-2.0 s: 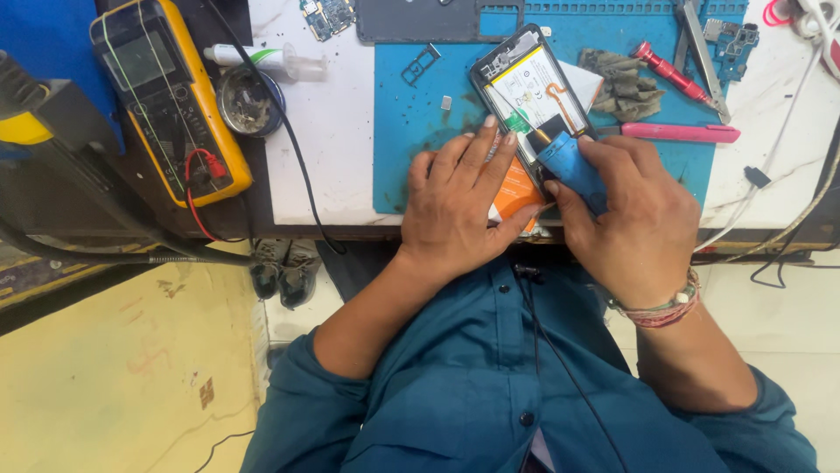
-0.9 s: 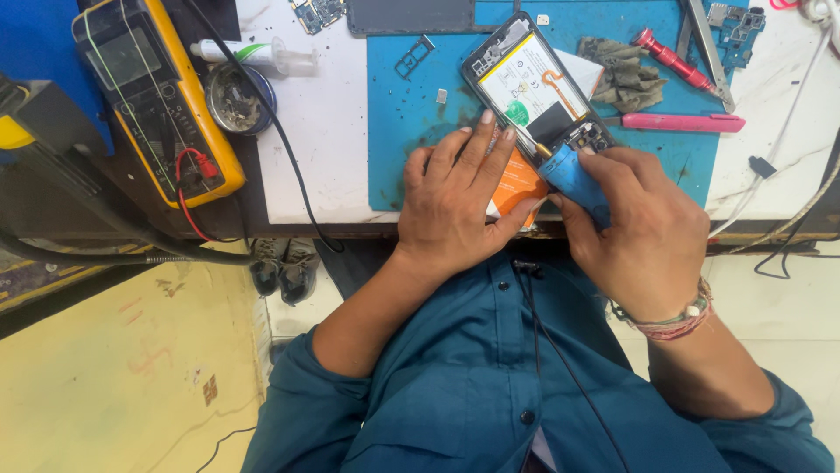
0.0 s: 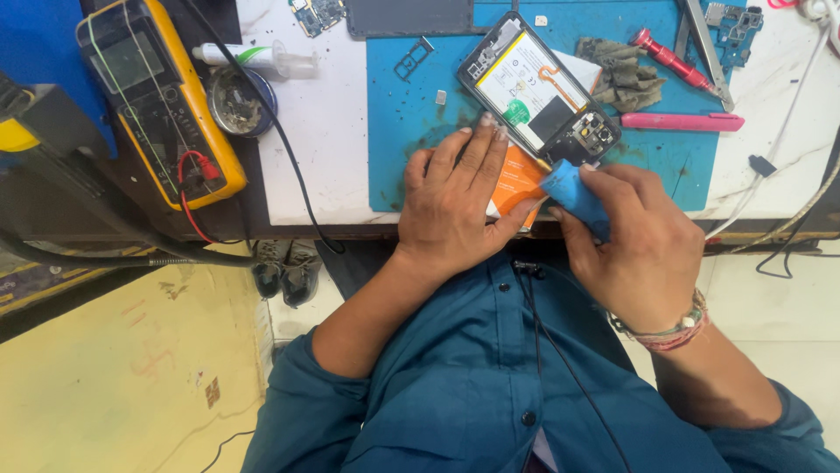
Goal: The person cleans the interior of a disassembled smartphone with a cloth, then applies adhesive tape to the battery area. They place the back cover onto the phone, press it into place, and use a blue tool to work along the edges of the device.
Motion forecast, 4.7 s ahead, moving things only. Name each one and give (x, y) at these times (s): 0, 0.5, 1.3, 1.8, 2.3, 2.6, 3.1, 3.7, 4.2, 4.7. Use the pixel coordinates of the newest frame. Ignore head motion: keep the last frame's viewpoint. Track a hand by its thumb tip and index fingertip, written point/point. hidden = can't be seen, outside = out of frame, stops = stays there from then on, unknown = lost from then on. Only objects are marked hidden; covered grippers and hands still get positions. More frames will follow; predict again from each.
blue rotary tool with metal tip: (575, 196) (581, 195) (581, 200) (586, 203) (594, 214) (597, 218) (592, 213) (590, 209) (602, 223) (609, 230)
left hand: (533, 199)/(496, 131) (532, 201)/(496, 126) (529, 202)/(494, 128) (530, 202)/(496, 130) (526, 201)/(496, 132) (526, 201)/(501, 138) (527, 202)/(504, 142) stops
right hand: (565, 211)/(587, 174) (569, 210)/(595, 174) (571, 215)/(594, 178) (577, 220)/(601, 186) (584, 229)/(608, 194) (587, 232)/(611, 199) (581, 226)/(604, 192) (579, 223)/(603, 190) (589, 235)/(615, 204) (594, 242)/(622, 210)

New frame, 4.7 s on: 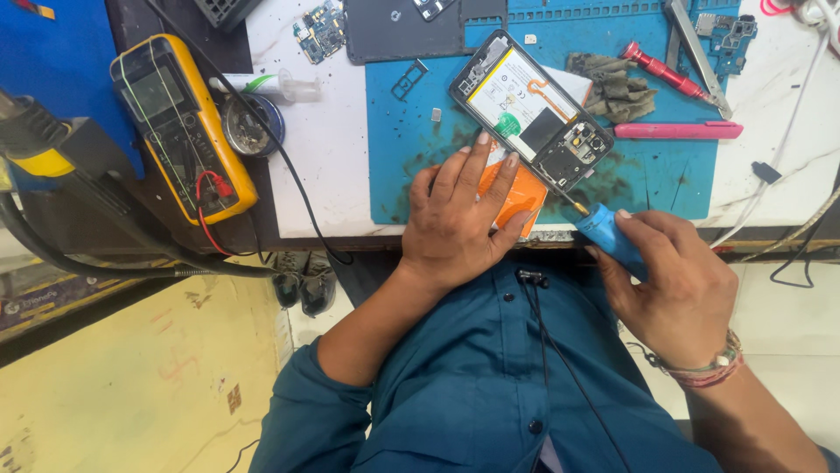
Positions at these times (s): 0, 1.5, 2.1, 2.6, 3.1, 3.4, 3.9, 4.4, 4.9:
blue rotary tool with metal tip: (612, 238) (585, 246) (582, 249) (582, 253) (581, 286) (576, 312) (608, 283) (550, 316) (545, 323)
left hand: (525, 212)/(508, 159) (521, 230)/(494, 174) (522, 231)/(496, 174) (522, 231)/(496, 177) (495, 268)/(494, 234) (462, 302)/(465, 291) (312, 273)/(312, 281) (430, 332)/(429, 316) (408, 319)/(409, 319)
right hand: (597, 250)/(623, 218) (574, 259)/(598, 227) (571, 260)/(595, 228) (570, 265)/(597, 232) (574, 306)/(583, 257) (576, 345)/(564, 285) (595, 316)/(594, 267) (553, 349)/(536, 296) (549, 354)/(525, 299)

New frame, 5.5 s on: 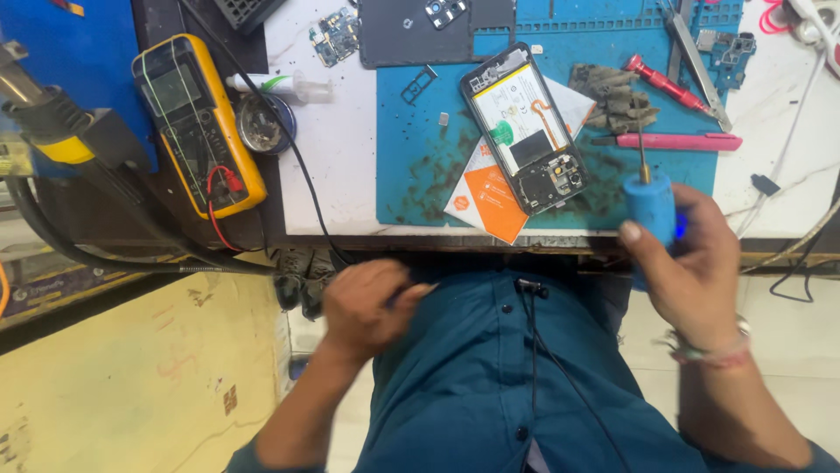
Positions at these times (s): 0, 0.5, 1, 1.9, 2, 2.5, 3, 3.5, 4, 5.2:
blue rotary tool with metal tip: (651, 217) (565, 186) (563, 140) (588, 218) (587, 222) (591, 227) (591, 228) (591, 230) (594, 231) (584, 228)
opened smartphone with exposed battery: (524, 129) (520, 128) (505, 86) (514, 101) stops
orange and white booklet: (518, 158) (518, 157) (492, 122) (506, 144) stops
left hand: (425, 281)/(400, 280) (512, 214)/(449, 124) (475, 148)/(442, 116) (512, 206)/(489, 154) (512, 206)/(491, 155) stops
right hand: (626, 232)/(646, 196) (528, 208)/(579, 165) (529, 166)/(575, 126) (568, 234)/(598, 197) (567, 236)/(596, 201) (571, 241)/(601, 208) (572, 242)/(599, 209) (575, 246)/(599, 209) (577, 247)/(602, 210) (566, 239)/(593, 208)

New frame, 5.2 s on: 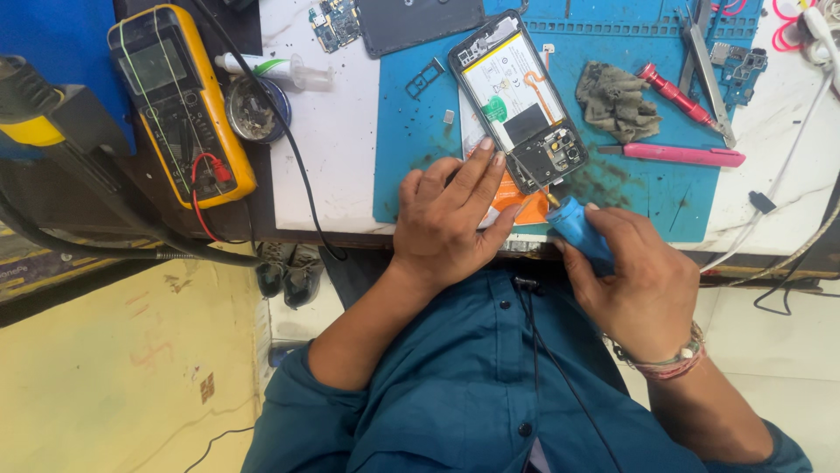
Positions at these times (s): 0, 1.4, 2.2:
blue rotary tool with metal tip: (581, 233) (601, 258) (603, 262)
right hand: (562, 243)/(592, 213) (583, 268)/(609, 237) (589, 273)/(614, 242)

